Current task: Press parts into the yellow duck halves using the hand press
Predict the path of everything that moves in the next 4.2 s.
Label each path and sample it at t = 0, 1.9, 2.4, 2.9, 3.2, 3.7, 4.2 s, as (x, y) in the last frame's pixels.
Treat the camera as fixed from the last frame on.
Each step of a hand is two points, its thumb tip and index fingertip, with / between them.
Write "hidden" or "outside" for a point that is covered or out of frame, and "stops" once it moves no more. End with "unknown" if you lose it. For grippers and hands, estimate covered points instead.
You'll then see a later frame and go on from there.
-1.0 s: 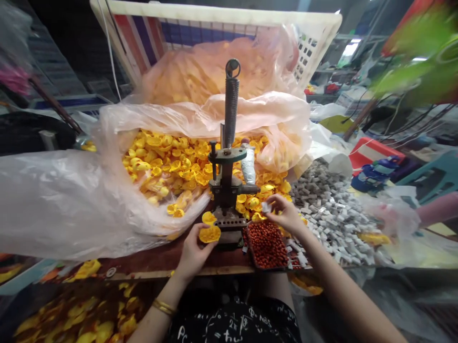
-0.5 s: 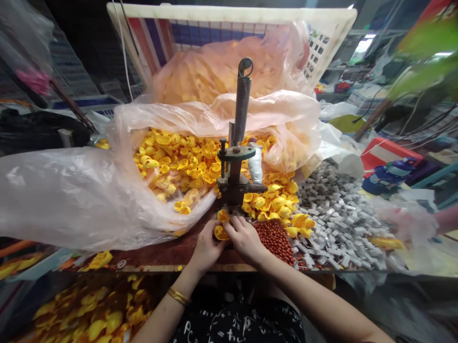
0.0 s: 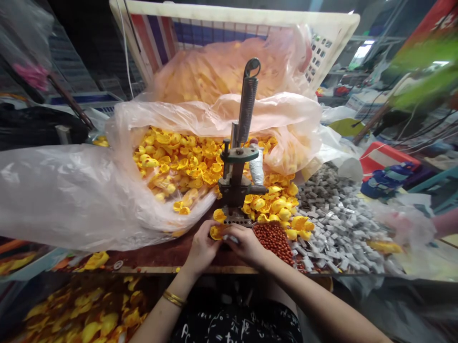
yellow duck half: (218, 226) (192, 229) (194, 228) (193, 225) (202, 224) (213, 228) (219, 230)
small grey plastic insert: (224, 237) (192, 233) (194, 233) (191, 232) hidden hidden hidden
left hand: (217, 238)/(220, 225) (198, 234)/(195, 228) (200, 234)/(198, 228) (197, 232)/(193, 227) (198, 229)/(197, 226) (208, 232)/(209, 232) (216, 234)/(217, 235)

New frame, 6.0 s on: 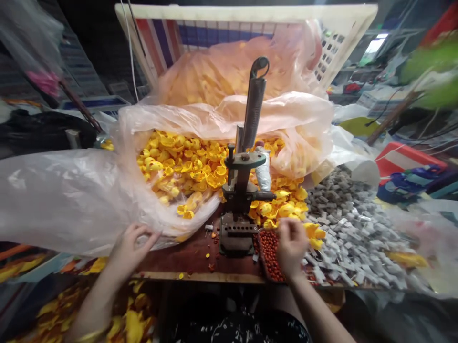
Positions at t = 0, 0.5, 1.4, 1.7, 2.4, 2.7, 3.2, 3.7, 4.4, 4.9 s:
yellow duck half: (185, 212) (186, 211) (227, 233) (226, 228) (226, 232) (225, 232) (229, 232) (229, 232) (228, 219) (237, 221)
small grey plastic insert: (209, 227) (207, 234) (223, 240) (228, 242) (219, 238) hidden hidden hidden (228, 223) hidden
small red duck beak: hidden hidden hidden hidden hidden hidden (252, 236) (235, 234) hidden hidden
tape-wrapped press lever with red knob: (263, 170) (263, 170) (263, 170) (263, 170) (263, 170) (263, 170) (263, 170) (263, 170) (263, 170) (282, 156)
left hand: (164, 230)/(160, 236) (190, 213)/(182, 206) (219, 245)/(229, 229) (221, 244)/(232, 231) (224, 237)/(221, 231) (222, 235)/(221, 230) (224, 235)/(223, 232) (225, 234)/(226, 231) (233, 224)/(231, 218) (234, 227)/(237, 227)
right hand: (279, 219)/(274, 222) (211, 237)/(209, 236) (233, 250)/(230, 243) (243, 252)/(233, 237) (276, 244)/(272, 245) (277, 244)/(272, 246) (255, 239)/(251, 241) (239, 240)/(233, 240) (248, 221)/(247, 224) (290, 141)/(278, 151)

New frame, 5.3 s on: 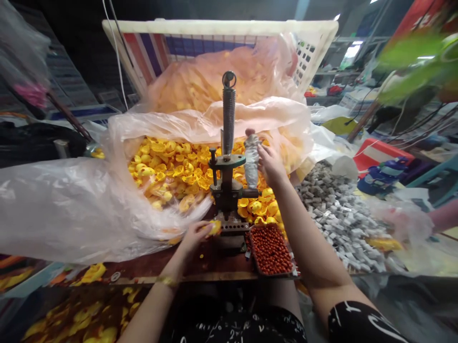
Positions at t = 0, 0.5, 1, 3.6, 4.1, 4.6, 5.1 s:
translucent plastic bag of yellow duck halves: (165, 178) (165, 178) (165, 178) (152, 166) (157, 171) (158, 169) (160, 173)
left hand: (208, 224)/(208, 231) (196, 206)/(194, 201) (192, 203)/(187, 201) (96, 156)/(97, 173) (144, 163)/(145, 159) (161, 145)/(146, 145) (193, 175)/(187, 157)
right hand: (263, 145)/(259, 147) (294, 208)/(292, 204) (297, 207)/(295, 206) (216, 274)/(210, 270) stops

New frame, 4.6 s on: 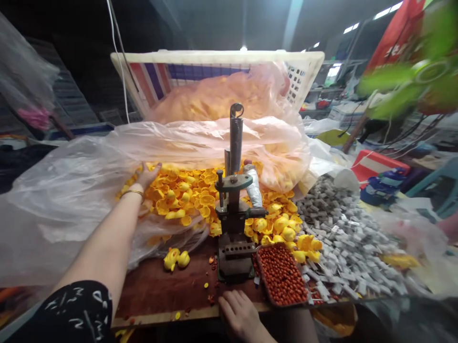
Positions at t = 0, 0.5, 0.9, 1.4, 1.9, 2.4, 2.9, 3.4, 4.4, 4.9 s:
yellow duck half: hidden hidden hidden hidden (192, 262) (224, 270) (190, 264) (169, 283) (224, 263) (226, 244)
small grey plastic insert: hidden hidden hidden hidden hidden (230, 287) (192, 273) (166, 288) hidden hidden
translucent plastic bag of yellow duck halves: (161, 189) (163, 193) (163, 198) stops
left hand: (164, 164)/(148, 164) (197, 193)/(189, 175) (193, 216)/(185, 199) (193, 263)/(181, 241) (188, 265)/(180, 247) (222, 287)/(219, 253) (196, 277)/(197, 265) (177, 282)/(168, 278) (220, 269)/(221, 263) (230, 252)/(229, 243)
right hand: (226, 308)/(219, 301) (227, 307)/(219, 299) (226, 305)/(220, 302) (286, 263)/(279, 260) unknown

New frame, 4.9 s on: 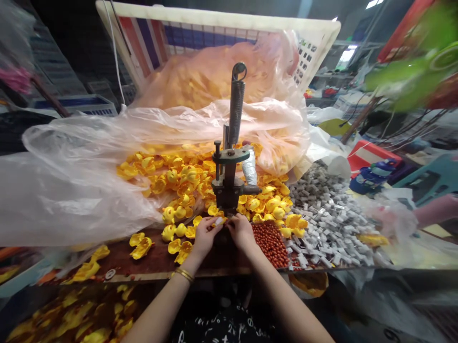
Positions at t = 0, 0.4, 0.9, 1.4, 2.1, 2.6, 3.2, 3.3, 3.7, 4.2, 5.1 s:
yellow duck half: (180, 251) (180, 251) (180, 251) (183, 254) (213, 233) (215, 233) (216, 231) (215, 230) (214, 227) (211, 224) (218, 228)
small grey plastic insert: hidden hidden hidden hidden (222, 238) (219, 246) (216, 247) (216, 246) (218, 241) (208, 234) (214, 226)
tape-wrapped press lever with red knob: (249, 166) (248, 167) (252, 156) (249, 167) stops
left hand: (222, 226)/(221, 219) (225, 223)/(228, 220) (229, 219)/(227, 219) (189, 240)/(189, 232) (212, 245)/(212, 232) (215, 243)/(214, 234) (215, 242)/(214, 233) (214, 242)/(214, 234) (217, 243)/(221, 231) (216, 236)/(211, 227) (213, 232)/(214, 231)
right hand: (231, 227)/(229, 229) (257, 141)/(250, 151) (252, 139)/(247, 143) (306, 212)/(304, 213) (218, 244)/(221, 237) (220, 240)/(229, 245) (219, 238)/(229, 245) (220, 236)/(231, 243) (236, 233)/(233, 240) (252, 235)/(250, 234) (218, 241)/(221, 241)

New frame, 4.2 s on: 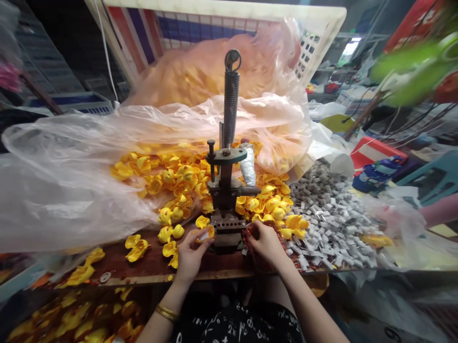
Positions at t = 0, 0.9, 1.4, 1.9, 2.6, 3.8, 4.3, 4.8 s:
yellow duck half: (205, 227) (213, 230) (213, 217) (224, 217) (214, 221) hidden hidden hidden
yellow duck half: (171, 252) (171, 252) (171, 252) (171, 252) (171, 252) (198, 243) (194, 237) (205, 233)
small grey plastic insert: (204, 235) (211, 226) (215, 222) (221, 220) hidden hidden hidden hidden
small grey plastic insert: hidden hidden hidden hidden hidden (287, 202) (217, 230) hidden
left hand: (212, 237)/(208, 228) (209, 233)/(210, 232) (219, 225)/(217, 218) (221, 222)/(225, 223) (213, 218)/(215, 224) (199, 252)/(199, 245) (197, 246)/(198, 235) (203, 248)/(206, 234)
right hand: (251, 236)/(248, 234) (215, 243)/(218, 243) (233, 226)/(228, 224) (249, 135)/(247, 143) (254, 147)/(251, 152) (290, 201)/(292, 201) (220, 237)/(218, 229) (209, 248)/(203, 248)

